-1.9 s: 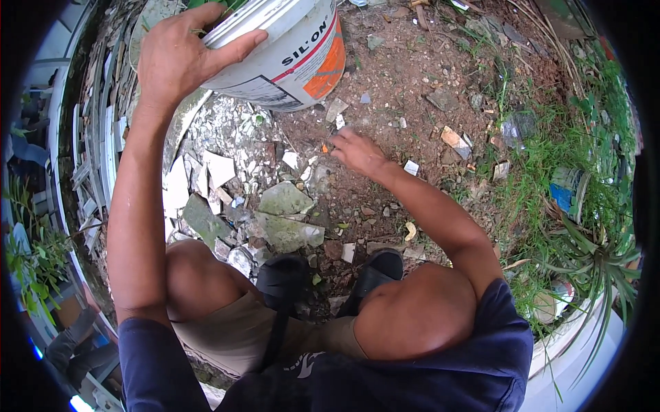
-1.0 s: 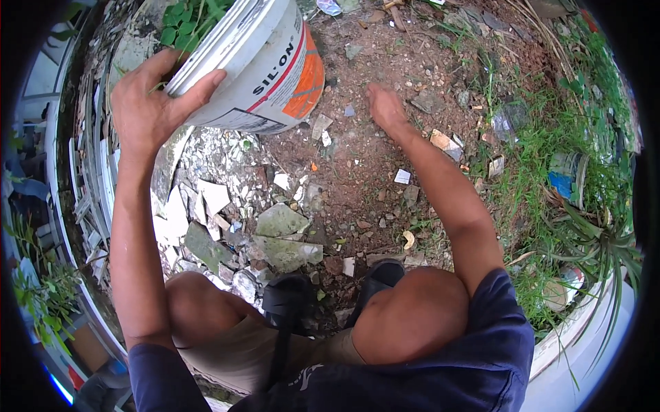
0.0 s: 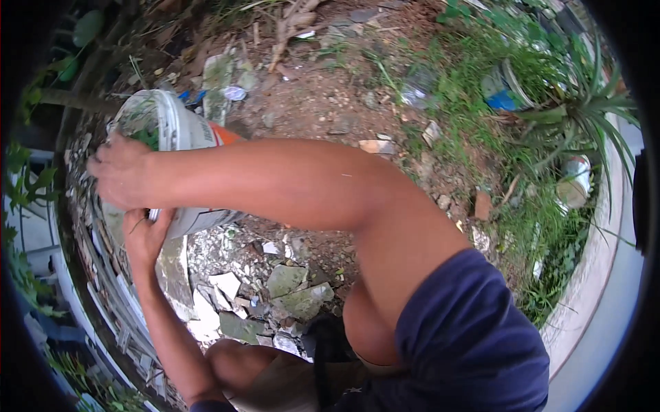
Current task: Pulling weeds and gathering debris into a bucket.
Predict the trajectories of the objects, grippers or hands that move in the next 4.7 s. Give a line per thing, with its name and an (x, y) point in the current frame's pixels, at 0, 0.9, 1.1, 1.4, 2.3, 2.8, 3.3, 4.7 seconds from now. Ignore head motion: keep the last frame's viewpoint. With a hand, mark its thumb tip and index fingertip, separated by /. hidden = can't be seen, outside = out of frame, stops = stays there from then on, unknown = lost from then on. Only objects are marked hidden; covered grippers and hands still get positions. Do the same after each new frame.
white plastic bucket with orange label: (180, 139) (215, 164) (208, 168) (205, 168) (205, 168) (205, 170) (206, 169) (205, 179)
small handful of weeds: hidden hidden hidden hidden (394, 171) (375, 176) (380, 184) (365, 224)
left hand: (168, 206)/(150, 196) (217, 223)/(193, 225) (197, 219)/(175, 219) (189, 217)/(170, 214) (187, 215)/(169, 213) (188, 217)/(164, 213) (185, 215)/(165, 213) (184, 209)/(164, 202)
right hand: (127, 188)/(125, 182) (416, 164)/(420, 151) (406, 162)/(410, 157) (424, 152)/(426, 153) (395, 183)/(398, 175) (380, 176)/(382, 172) (383, 181)/(377, 176) (369, 222)/(371, 219)

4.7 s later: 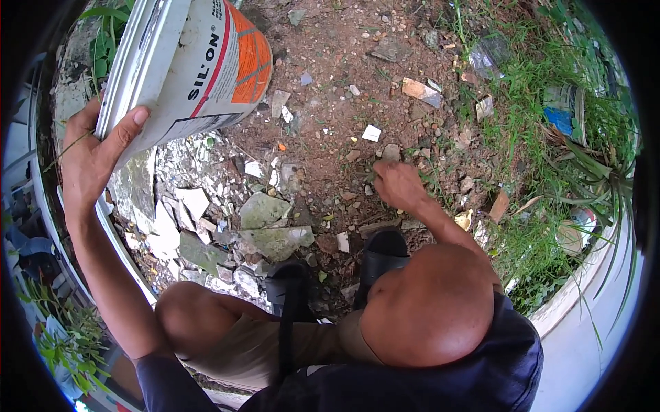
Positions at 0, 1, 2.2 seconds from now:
white plastic bucket with orange label: (186, 70) (187, 71) (188, 86)
small handful of weeds: (375, 173) (358, 141) hidden
left hand: (142, 112)/(122, 101) (149, 112)/(130, 103) (162, 116)/(144, 109)
right hand: (381, 173)/(384, 170) (366, 144)/(363, 142) (330, 156)/(328, 145)

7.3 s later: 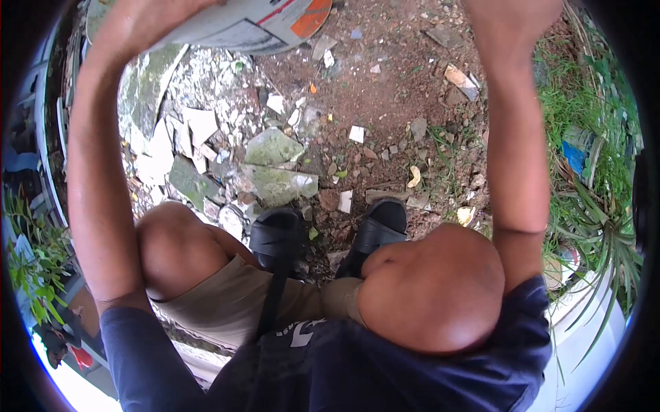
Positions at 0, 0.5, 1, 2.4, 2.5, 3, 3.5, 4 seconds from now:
white plastic bucket with orange label: (247, 23) outside outside outside outside outside stops
bunch of long grassy weeds: hidden hidden hidden (518, 152) (525, 162) (505, 139) (498, 123) (501, 115)

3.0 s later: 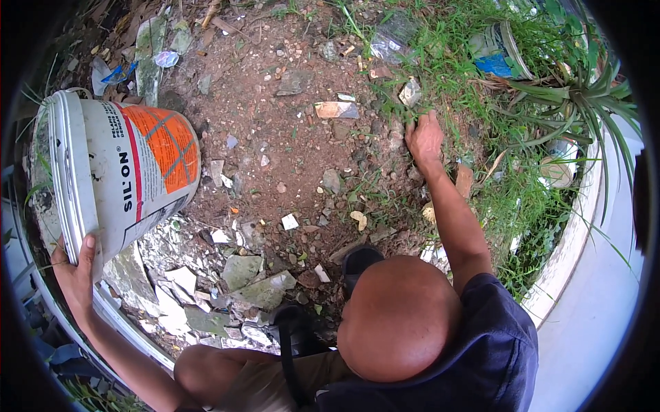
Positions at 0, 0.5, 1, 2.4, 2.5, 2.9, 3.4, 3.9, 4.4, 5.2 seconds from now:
bunch of long grassy weeds: (412, 113) (394, 109) (388, 102) (369, 53) (396, 49) (355, 42) (346, 33) (361, 37) (341, 32) (333, 83)
right hand: (409, 118)/(418, 113) (401, 116)/(410, 113) (387, 94)/(395, 91) (366, 57)/(377, 59) (381, 58)/(389, 61) (354, 56)/(357, 44) (358, 46)/(352, 36) (365, 49)/(371, 42) (345, 41)/(353, 44) (340, 114)/(345, 109)

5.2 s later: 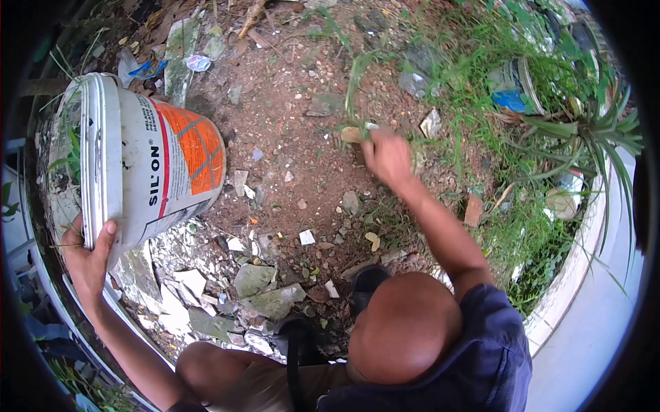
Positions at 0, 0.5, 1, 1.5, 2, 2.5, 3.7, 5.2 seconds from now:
bunch of long grassy weeds: (361, 108) (441, 114) (462, 115) (455, 90) (410, 167) (434, 121) (476, 122) (469, 136)
right hand: (366, 139)/(370, 134) (436, 129)/(439, 132) (453, 130)/(470, 129) (452, 106)/(454, 104) (411, 181)/(422, 176) (434, 132)/(441, 122) (480, 134)/(481, 137) (476, 155)/(477, 153)

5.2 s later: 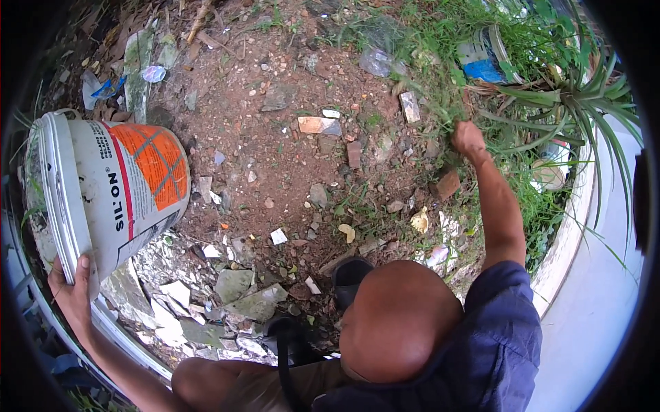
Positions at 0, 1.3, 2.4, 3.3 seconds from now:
white plastic bucket with orange label: (108, 196) (106, 197) (97, 192) (62, 220)
bunch of long grassy weeds: (445, 111) (421, 41) (382, 53) outside
left hand: (79, 257)/(62, 251) (86, 274)/(77, 273) (92, 253)/(86, 257) (102, 239)/(92, 234)
right hand: (454, 132)/(455, 129) (421, 48)/(427, 56) (374, 76)/(392, 64) outside

